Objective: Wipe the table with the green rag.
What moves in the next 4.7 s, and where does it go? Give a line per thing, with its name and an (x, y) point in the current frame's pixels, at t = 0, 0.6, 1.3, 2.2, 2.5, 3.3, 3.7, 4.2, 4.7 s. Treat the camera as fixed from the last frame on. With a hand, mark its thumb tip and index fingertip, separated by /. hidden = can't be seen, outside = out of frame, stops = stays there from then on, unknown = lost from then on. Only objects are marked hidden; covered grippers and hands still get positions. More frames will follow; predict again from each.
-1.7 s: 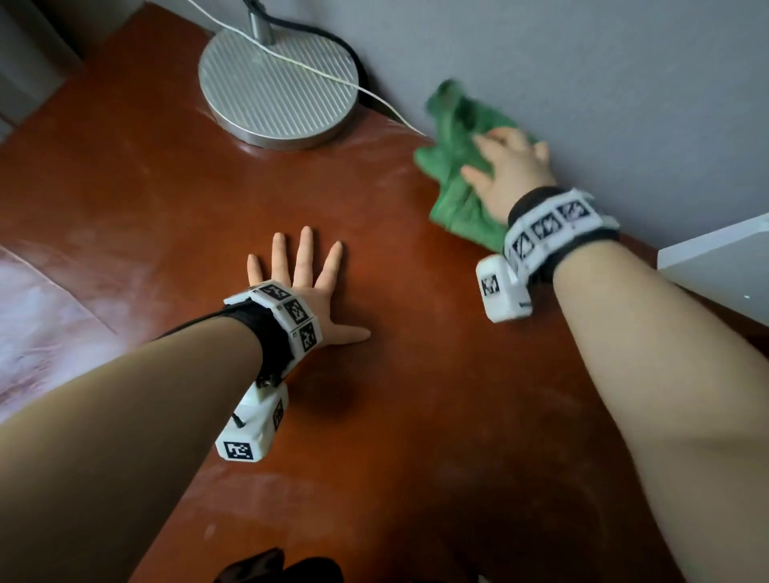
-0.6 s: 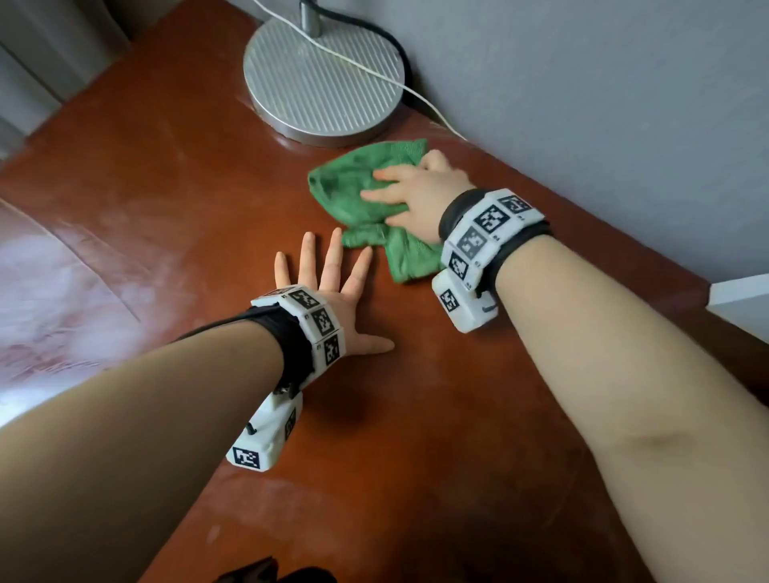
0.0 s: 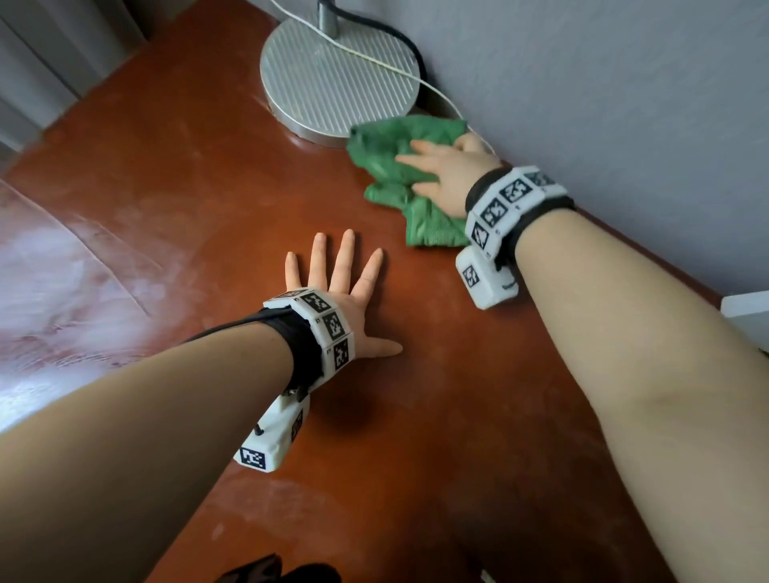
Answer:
green rag: (408, 174) (476, 292) (487, 390) (392, 269) (409, 330) (467, 323) (423, 515) outside (504, 397)
left hand: (403, 347)/(378, 248) (403, 347)/(378, 248) (405, 347)/(379, 247) (276, 378)/(242, 280) (269, 407)/(241, 279) (269, 408)/(239, 282) (294, 427)/(287, 346) (422, 551)/(410, 413) (419, 546)/(409, 409)
right hand: (411, 181)/(394, 152) (474, 296)/(444, 264) (479, 377)/(455, 337) (374, 289)/(376, 248) (401, 318)/(383, 286) (450, 324)/(462, 283) (419, 516)/(398, 464) outside/(480, 560) (508, 415)/(489, 372)

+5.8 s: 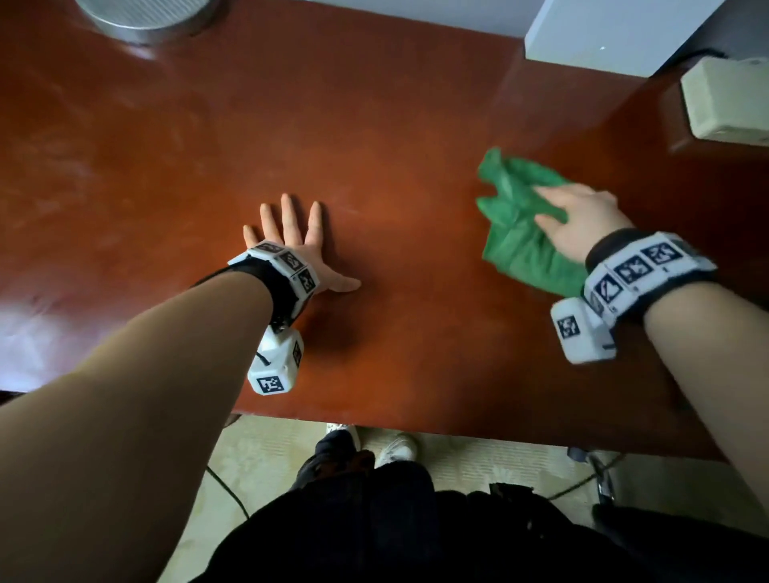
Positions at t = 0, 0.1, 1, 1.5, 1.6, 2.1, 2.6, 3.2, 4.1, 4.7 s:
green rag: (531, 221) (537, 188) (335, 276) (281, 161) (269, 187) (467, 359) (548, 360) (530, 271) (516, 360) (589, 274)
left hand: (362, 286)/(316, 205) (362, 286)/(316, 205) (313, 329)/(256, 250) (310, 330)/(256, 248) (309, 331)/(255, 249) (323, 325)/(265, 249) (443, 335)/(406, 271) (443, 333)/(406, 265) (442, 359)/(407, 268) (453, 342)/(407, 269)
right hand: (536, 213)/(530, 183) (527, 192)/(534, 164) (347, 281)/(308, 268) (284, 174)/(262, 149) (278, 195)/(247, 177) (482, 365)/(437, 344) (564, 369)/(521, 338) (532, 284)/(510, 252) (531, 369)/(489, 342) (578, 283)/(587, 249)

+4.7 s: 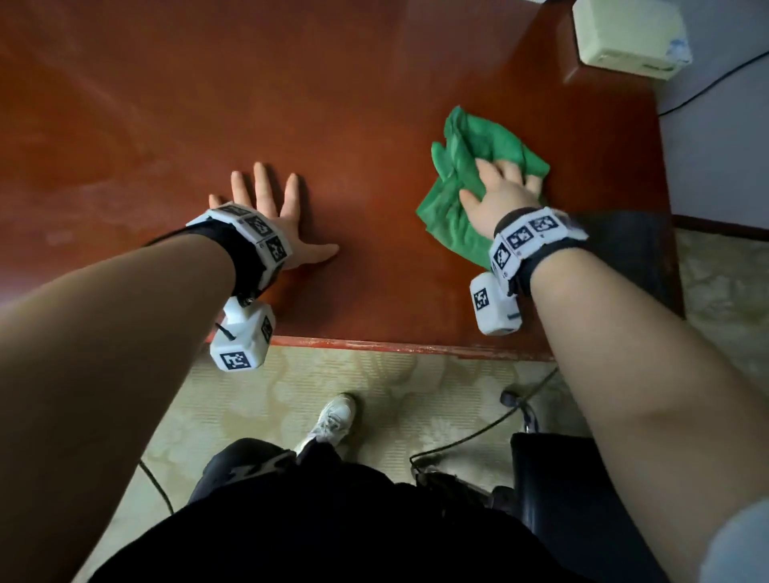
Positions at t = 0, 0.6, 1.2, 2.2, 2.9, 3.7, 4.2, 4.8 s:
green rag: (476, 183) (520, 267) (422, 191) (286, 309) (326, 212) (253, 175) (221, 165) (201, 142)
left hand: (340, 250)/(292, 177) (305, 293)/(293, 226) (223, 325)/(169, 218) (217, 334)/(169, 218) (214, 333)/(165, 217) (8, 284)/outside outside outside
right hand: (465, 190)/(475, 160) (520, 276)/(523, 239) (416, 198)/(420, 157) (303, 300)/(249, 296) (328, 208)/(300, 177) (247, 194)/(241, 152) (218, 173)/(208, 134) (198, 148)/(187, 110)

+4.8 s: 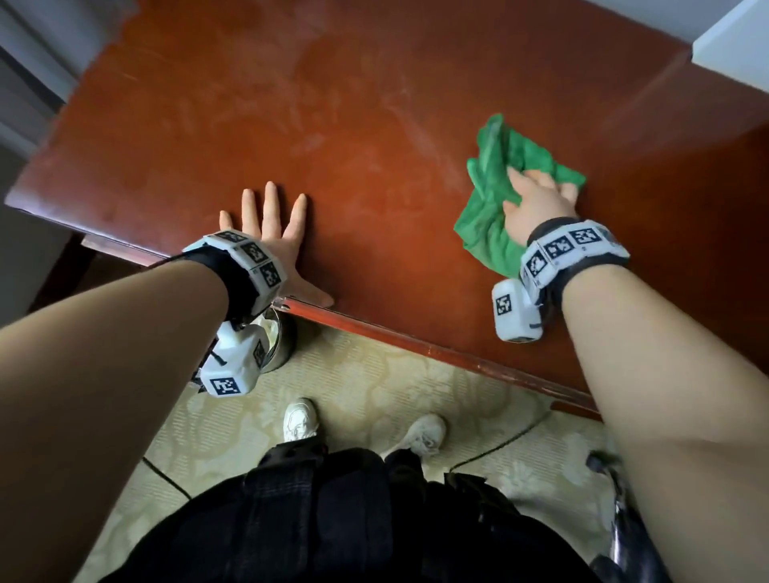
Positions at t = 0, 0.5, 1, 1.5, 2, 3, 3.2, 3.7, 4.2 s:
green rag: (507, 195) (456, 225) (326, 320) (267, 292) (357, 255) (538, 273) (582, 262) (485, 276) (536, 327)
left hand: (334, 307)/(302, 196) (333, 306)/(303, 196) (216, 261)/(181, 178) (212, 283)/(183, 182) (220, 246)/(180, 179) (340, 270)/(323, 209) (342, 270)/(324, 209) (312, 277)/(314, 218) (239, 272)/(240, 210)
right hand: (509, 201)/(500, 165) (471, 223)/(442, 193) (354, 317)/(300, 299) (293, 303)/(244, 277) (356, 265)/(346, 223) (537, 279)/(526, 238) (570, 266)/(580, 230) (460, 281)/(482, 242) (517, 321)/(554, 304)

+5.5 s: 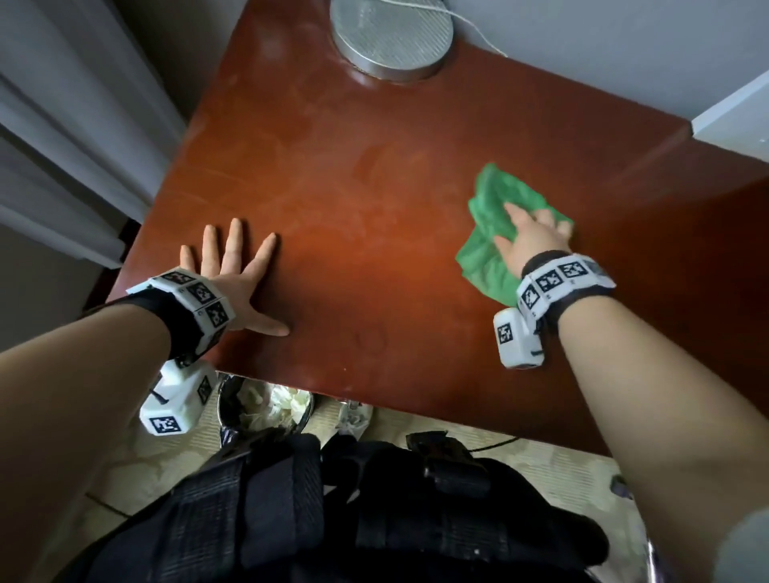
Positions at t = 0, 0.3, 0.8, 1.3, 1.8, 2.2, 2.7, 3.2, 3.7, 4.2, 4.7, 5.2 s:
green rag: (505, 231) (361, 291) (487, 196) (473, 149) (352, 236) (416, 148) (329, 328) (348, 336) (349, 324) (186, 260) (147, 305) (250, 229)
left hand: (292, 334)/(276, 235) (265, 307)/(264, 232) (281, 253)/(253, 193) (278, 255)/(252, 195) (278, 255)/(252, 195) (279, 255)/(252, 195) (249, 289)/(245, 234) (162, 368)/(183, 309) (89, 406)/(83, 325) (21, 394)/outside (86, 354)/(48, 292) (198, 282)/(184, 216)
right hand: (495, 235)/(501, 205) (372, 302)/(334, 271) (475, 203)/(475, 177) (469, 157)/(463, 128) (365, 218)/(325, 212) (411, 154)/(399, 124) (352, 333)/(298, 320) (336, 347)/(339, 300) (332, 336)/(351, 298) (190, 261)/(177, 218) (159, 276)/(107, 268) (261, 230)/(223, 209)

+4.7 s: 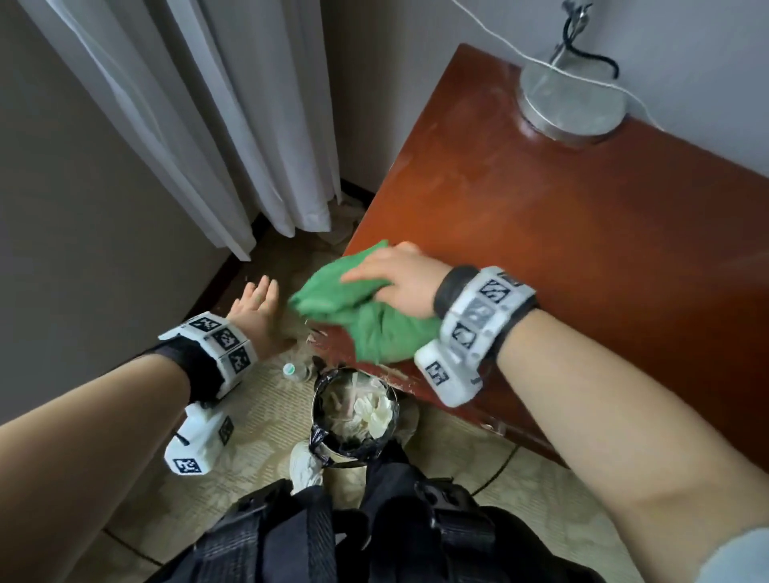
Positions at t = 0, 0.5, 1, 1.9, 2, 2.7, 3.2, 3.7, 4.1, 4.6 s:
green rag: (365, 303) (444, 253) (542, 172) (472, 264) (454, 283) (457, 112) (411, 175) (502, 160) (484, 91) (448, 114)
left hand: (297, 334)/(275, 276) (396, 290)/(390, 233) (424, 277)/(407, 212) (409, 285)/(408, 220) (393, 299)/(399, 235) (394, 292)/(389, 231) (393, 294)/(389, 231) (452, 208)/(441, 156) (456, 206)/(446, 152) (456, 207)/(446, 152)
right hand: (383, 281)/(340, 267) (456, 256)/(423, 232) (540, 187)/(536, 153) (472, 274)/(457, 238) (450, 298)/(437, 258) (453, 124)/(449, 100) (416, 178)/(396, 153) (500, 164)/(491, 136) (479, 95)/(487, 81) (447, 119)/(435, 97)

